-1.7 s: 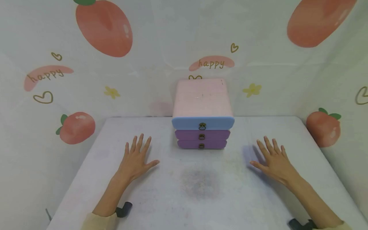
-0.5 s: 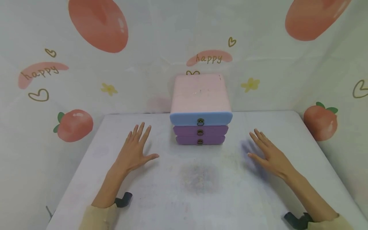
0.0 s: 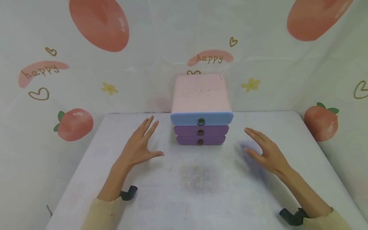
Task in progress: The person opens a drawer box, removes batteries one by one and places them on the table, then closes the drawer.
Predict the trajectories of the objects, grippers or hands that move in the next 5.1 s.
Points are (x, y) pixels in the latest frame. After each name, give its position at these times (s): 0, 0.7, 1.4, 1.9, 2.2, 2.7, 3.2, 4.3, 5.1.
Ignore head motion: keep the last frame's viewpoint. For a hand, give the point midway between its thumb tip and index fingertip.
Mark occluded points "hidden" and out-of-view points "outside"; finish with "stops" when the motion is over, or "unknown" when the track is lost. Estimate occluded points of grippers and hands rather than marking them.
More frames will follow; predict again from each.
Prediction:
blue plastic drawer: (202, 118) (202, 118) (202, 118) (202, 118) (202, 118) (202, 118) (202, 117) (202, 123) (203, 129)
left hand: (159, 139) (167, 126) (172, 116) (172, 107) (173, 105) stops
right hand: (245, 141) (233, 136) (217, 134) (210, 131) (206, 130) (201, 128) (195, 125) (196, 133) (196, 141)

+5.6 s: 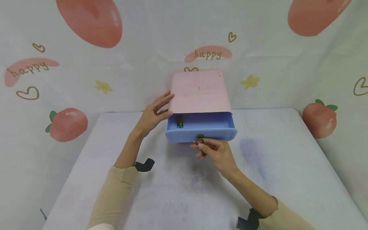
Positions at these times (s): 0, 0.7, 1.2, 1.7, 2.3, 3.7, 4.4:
blue plastic drawer: (201, 132) (201, 138) (202, 141) (202, 144) (201, 148) stops
right hand: (195, 145) (195, 151) (196, 154) (196, 158) (196, 160) (200, 169) (199, 170)

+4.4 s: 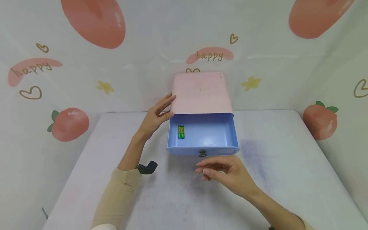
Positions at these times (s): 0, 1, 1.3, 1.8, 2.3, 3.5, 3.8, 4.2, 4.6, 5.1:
green and yellow battery: (183, 132) (183, 132) (183, 132) (183, 132) (183, 132) (183, 132) (184, 130) (186, 131) (188, 130) (191, 130)
right hand: (201, 170) (193, 146) (191, 136) (188, 130) (186, 132) (181, 133) (180, 132) (182, 134) (184, 134) (187, 135)

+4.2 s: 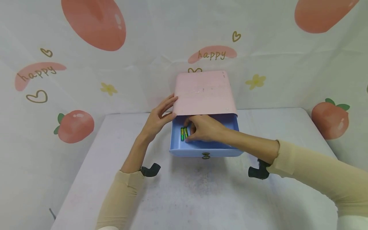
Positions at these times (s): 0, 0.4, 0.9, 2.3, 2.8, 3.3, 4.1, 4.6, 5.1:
green and yellow battery: (186, 133) (188, 133) (191, 133) (216, 131) (230, 132) (240, 135) (246, 144) (245, 146) (244, 143)
right hand: (184, 135) (187, 135) (189, 136) (217, 134) (230, 134) (240, 137) (247, 146) (245, 149) (245, 146)

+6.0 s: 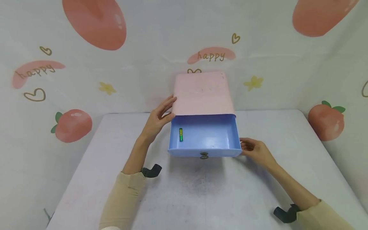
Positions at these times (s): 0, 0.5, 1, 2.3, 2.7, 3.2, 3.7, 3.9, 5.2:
right hand: (237, 147) (236, 147) (235, 148) (238, 145) (239, 141) (242, 134) (245, 126) (245, 125) (224, 126)

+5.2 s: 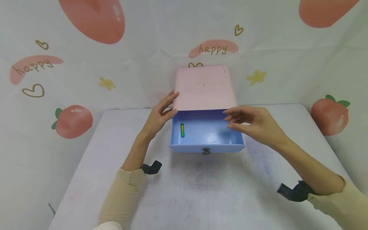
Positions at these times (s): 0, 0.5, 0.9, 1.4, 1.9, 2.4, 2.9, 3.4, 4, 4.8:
right hand: (226, 122) (212, 124) (204, 126) (193, 126) (187, 128) (182, 129) (180, 130) (179, 130) (181, 131) (186, 132)

